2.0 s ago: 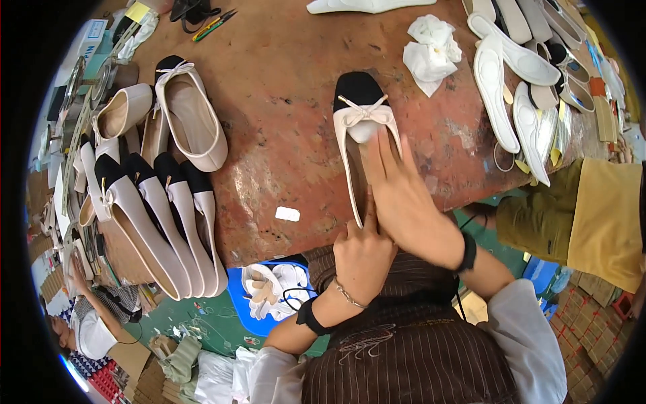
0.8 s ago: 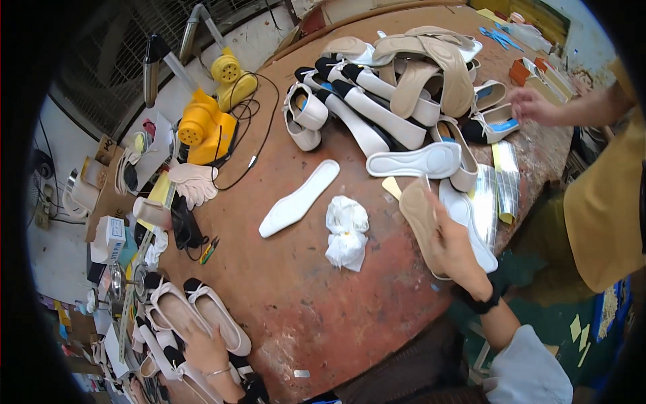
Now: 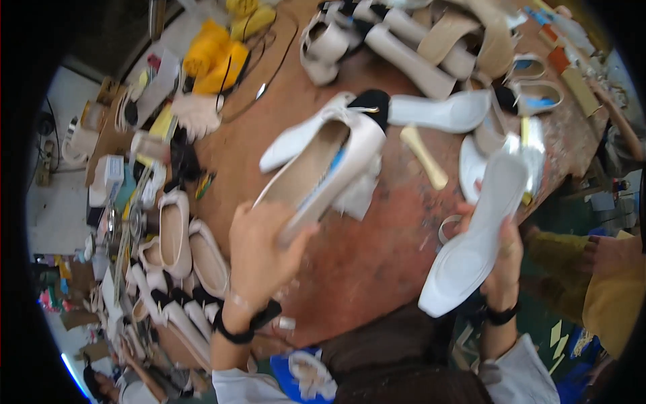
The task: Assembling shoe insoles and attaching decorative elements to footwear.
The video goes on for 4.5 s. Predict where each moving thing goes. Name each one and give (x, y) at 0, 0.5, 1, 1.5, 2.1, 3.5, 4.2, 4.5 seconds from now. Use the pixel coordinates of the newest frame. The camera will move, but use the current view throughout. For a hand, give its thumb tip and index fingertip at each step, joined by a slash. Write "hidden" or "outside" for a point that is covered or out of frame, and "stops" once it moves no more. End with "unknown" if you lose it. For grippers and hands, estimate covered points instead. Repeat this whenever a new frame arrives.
cream ballet flat with black toe: (323, 167) (310, 303) (308, 304) (318, 305) (313, 289) (315, 266) (150, 264) (150, 264)
beige and white insole: (476, 234) (337, 299) (317, 307) (315, 308) (294, 291) (307, 299) hidden hidden
beige and white insole: (295, 139) (295, 139) (295, 139) (295, 139) (295, 139) (295, 139) (325, 154) (345, 144)
left hand: (306, 231)/(294, 226) (315, 334)/(273, 316) (323, 344)/(250, 329) (289, 331)/(283, 316) (349, 330)/(333, 314) (353, 330)/(343, 314) (200, 201)/(185, 170) (351, 48)/(325, 29)
right hand: (513, 219)/(478, 187) (334, 323)/(322, 316) (314, 330)/(301, 321) (305, 336)/(294, 329) (299, 266)/(290, 242) (307, 266)/(303, 253) (324, 155)/(323, 146) (357, 143)/(365, 102)

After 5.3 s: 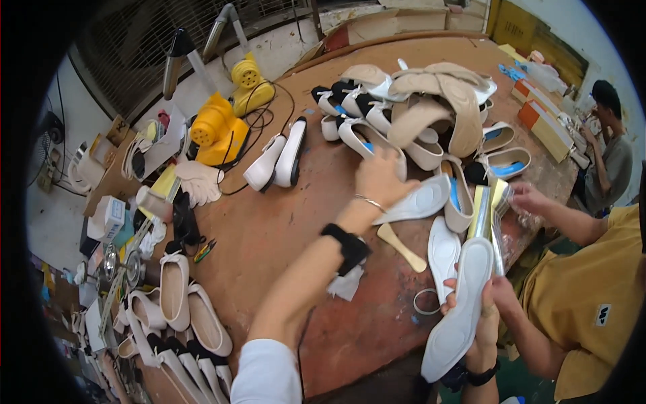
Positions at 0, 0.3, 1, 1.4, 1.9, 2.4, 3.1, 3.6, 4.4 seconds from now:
cream ballet flat with black toe: (369, 141) (304, 315) (297, 358) (300, 359) (300, 359) (301, 356) (314, 342) (313, 343) (269, 357)
beige and white insole: (459, 308) (432, 311) (316, 354) (316, 358) (319, 354) (302, 347) (312, 360) (310, 352) hidden
left hand: (413, 183)/(392, 158) (298, 374)/(272, 362) (308, 392)/(248, 377) (311, 398)/(247, 379) (291, 397)/(279, 386) (292, 395)/(288, 393) (348, 391)/(339, 386) (351, 395)/(342, 397) outside/(272, 396)
right hand: (496, 279)/(461, 266) (450, 292)/(423, 290) (302, 385)/(290, 380) (304, 387)/(295, 382) (297, 389)/(292, 383) (309, 371)/(297, 367) (310, 352)/(299, 334) (315, 362)/(307, 333) (345, 347)/(331, 339)

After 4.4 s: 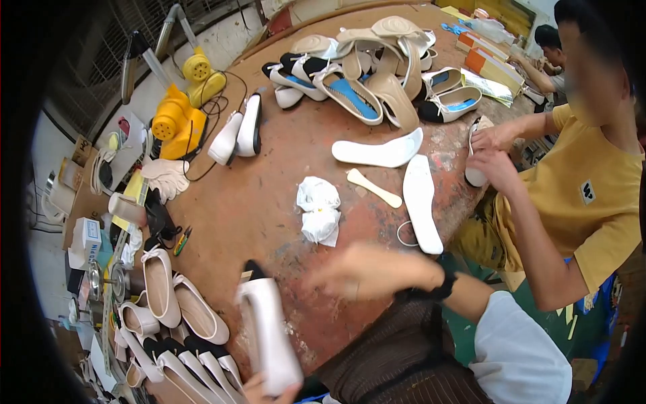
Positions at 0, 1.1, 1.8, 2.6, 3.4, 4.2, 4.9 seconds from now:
cream ballet flat with black toe: (268, 328) (130, 344) (130, 344) (130, 344) (130, 344) hidden hidden
cream ballet flat with black toe: (348, 93) (348, 93) (301, 141) (300, 319) (284, 335) (290, 334) (304, 328)
beige and white insole: (395, 101) (355, 68) (264, 183) (385, 270) (307, 319) (312, 324) (292, 315)
left hand: (296, 382)/(281, 372) outside (211, 310)/(200, 269) (307, 363)/(295, 350) (312, 368)/(239, 371) (286, 364)/(271, 352) (345, 354)/(325, 342)
right hand: (340, 290)/(324, 286) (370, 102)/(372, 92) (331, 225)/(304, 200) (396, 266)/(382, 254) (304, 357)/(291, 354) (301, 368)/(285, 367) (279, 308)/(267, 288)

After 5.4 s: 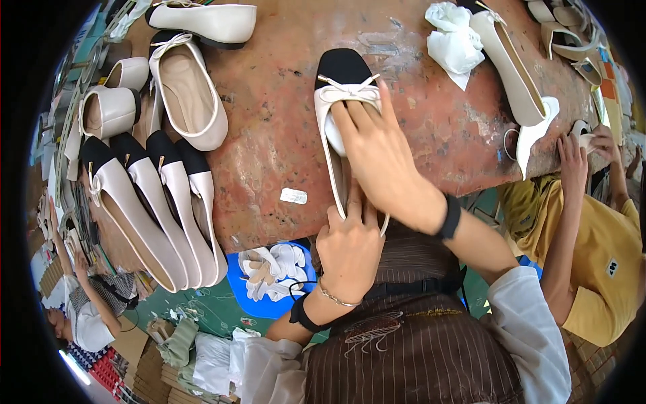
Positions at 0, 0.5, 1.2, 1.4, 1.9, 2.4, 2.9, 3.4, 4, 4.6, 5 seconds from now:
cream ballet flat with black toe: (202, 22) (202, 22) (202, 22) (202, 22) (202, 22) (202, 15) (186, 47) (154, 72) (150, 85) stops
cream ballet flat with black toe: (351, 136) (357, 130) (217, 148) hidden (65, 184) (65, 184) (65, 184) (65, 184) hidden hidden hidden
cream ballet flat with black toe: (508, 63) (508, 63) (508, 63) (501, 63) hidden (76, 146) stops
beige and white insole: (348, 167) (357, 146) hidden hidden hidden hidden hidden hidden hidden hidden hidden
nested stack of cream ballet flats: (156, 212) (156, 212) (156, 212) (156, 212) (156, 212) (174, 196) (139, 221) (123, 229) (125, 234) stops
left hand: (374, 227)/(366, 202) (376, 227)/(368, 211) (243, 247)/(219, 220) (77, 203)/(51, 190) (109, 224)/(80, 211) (239, 236)/(188, 257) (189, 251)/(169, 285) (154, 241)/(135, 275) (239, 203)/(208, 238) (226, 194)/(204, 224) (225, 186)/(206, 208)
right hand: (351, 138)/(344, 112) (358, 176)/(345, 126) (489, 136)/(494, 109) (516, 119)/(526, 107) (454, 10)/outside (232, 31)/outside (196, 126)/(196, 110) (186, 137)/(182, 104) (361, 216)/(328, 181) (346, 183)/(314, 146) (305, 202)/(278, 179)

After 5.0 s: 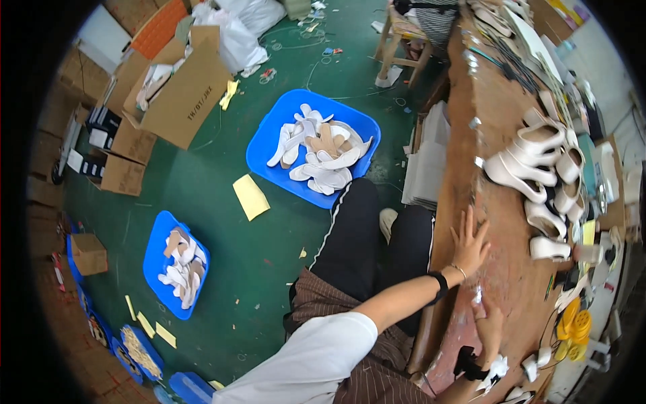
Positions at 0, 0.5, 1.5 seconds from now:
bunch of white and beige insoles: (328, 154) (329, 152) (322, 108)
left hand: (487, 243)/(485, 219) (375, 212)/(361, 192) (343, 237)/(335, 234)
right hand: (473, 304)/(484, 291) (345, 157)/(355, 145) (323, 106)/(342, 106)

